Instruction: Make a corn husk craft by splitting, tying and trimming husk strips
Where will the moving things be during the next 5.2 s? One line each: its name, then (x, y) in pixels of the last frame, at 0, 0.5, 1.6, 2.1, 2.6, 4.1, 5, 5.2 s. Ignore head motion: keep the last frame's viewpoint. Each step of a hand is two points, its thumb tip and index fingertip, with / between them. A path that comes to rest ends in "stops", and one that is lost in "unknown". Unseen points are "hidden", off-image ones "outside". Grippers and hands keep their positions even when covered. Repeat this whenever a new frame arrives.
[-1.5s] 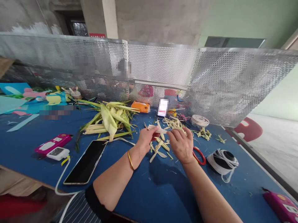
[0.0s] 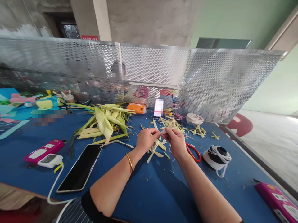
pale corn husk strip: (163, 131) (162, 132) (152, 129) (153, 128) hidden (155, 128) (155, 133) (156, 131)
scissors with red and yellow handles: (191, 151) (191, 151) (183, 144) (174, 149) (172, 152) (181, 154) stops
left hand: (162, 133)/(162, 134) (162, 133)/(160, 138) (153, 129)/(150, 133) (153, 129)/(152, 133) unknown
right hand: (166, 128)/(165, 131) (164, 128)/(163, 132) (182, 145)/(186, 138) (167, 150)/(169, 140) (164, 151)/(166, 142) (152, 139)/(155, 141) (162, 142)/(160, 137) (162, 146)/(157, 144)

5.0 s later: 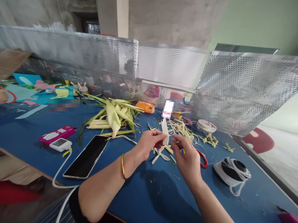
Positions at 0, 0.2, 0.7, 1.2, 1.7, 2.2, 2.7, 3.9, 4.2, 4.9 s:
pale corn husk strip: (165, 132) (167, 129) (166, 131) (169, 132) (170, 130) (172, 131) (172, 131) (169, 130) stops
left hand: (169, 135)/(165, 138) (169, 136)/(166, 139) (170, 136)/(165, 137) (171, 136)/(168, 141) (173, 138)/(168, 139) (171, 139)/(169, 139) (173, 140)/(170, 140) (170, 139)/(169, 139) (171, 140)/(170, 140) (171, 141)/(172, 141)
right hand: (173, 142)/(171, 137) (172, 146)/(167, 143) (170, 146)/(166, 145) (174, 147)/(166, 145) (171, 143)/(171, 147) (172, 142)/(176, 139) (173, 141)/(177, 139) (173, 143)/(168, 143) (175, 143)/(169, 143) (175, 141)/(176, 141)

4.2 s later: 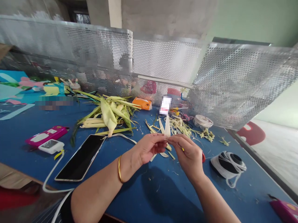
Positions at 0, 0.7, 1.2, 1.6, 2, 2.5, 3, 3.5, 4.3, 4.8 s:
right hand: (173, 141)/(167, 142) (173, 139)/(174, 138) (173, 139)/(177, 137) (172, 140)/(170, 140) (173, 139)/(171, 143) (173, 139)/(175, 138) (172, 139)/(172, 140) (173, 139)/(172, 143) (172, 140)/(174, 134) (171, 140)/(171, 142)

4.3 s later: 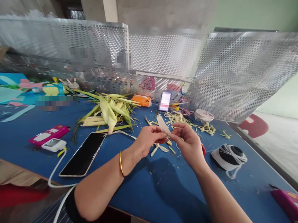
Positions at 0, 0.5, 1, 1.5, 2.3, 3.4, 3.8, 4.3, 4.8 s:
pale corn husk strip: (164, 126) (164, 126) (168, 126) (167, 127) (164, 126) (168, 126) (169, 128) (169, 131) (166, 126)
right hand: (171, 134)/(173, 128) (170, 134)/(170, 137) (172, 133)/(173, 136) (172, 133)/(176, 129) (171, 134)/(167, 135) (170, 134)/(171, 137) (171, 133)/(174, 133) (170, 132)/(175, 130) (171, 133)/(170, 135)

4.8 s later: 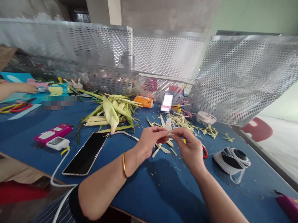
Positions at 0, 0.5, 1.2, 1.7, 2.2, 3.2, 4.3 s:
pale corn husk strip: (169, 127) (173, 129) (174, 128) (170, 127) (170, 129) (171, 130) (172, 134)
right hand: (173, 135)/(172, 136) (174, 134)/(175, 136) (175, 133)/(175, 136) (174, 134)/(172, 135) (174, 135)/(172, 138) (174, 136)/(172, 136) (174, 134)/(177, 130)

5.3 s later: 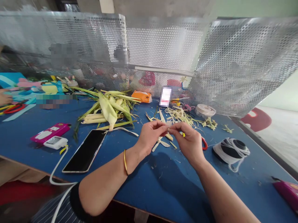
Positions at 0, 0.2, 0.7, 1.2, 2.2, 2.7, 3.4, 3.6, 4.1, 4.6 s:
pale corn husk strip: (169, 125) (170, 125) (172, 126) (168, 126) (170, 127) (169, 127) (172, 126) (170, 126) (168, 125) (162, 124)
scissors with red and yellow handles: (203, 142) (203, 142) (203, 142) (203, 142) (203, 142) (203, 142) (203, 142) (203, 142) (203, 142) (187, 135)
left hand: (171, 127)/(168, 128) (171, 126)/(170, 128) (173, 128)/(171, 128) (169, 127)/(168, 128) (170, 126)/(168, 128) (171, 127)/(170, 129) (172, 126)/(171, 125) (172, 127)/(171, 126) (171, 124)/(168, 125) (164, 121)/(163, 123)
right hand: (171, 129)/(171, 132) (172, 128)/(173, 131) (173, 126)/(178, 125) (171, 129)/(171, 130) (172, 129)/(171, 127) (172, 128)/(172, 129) (172, 126)/(176, 125) (171, 127)/(174, 126) (173, 128)/(176, 124) (193, 141)/(192, 134)

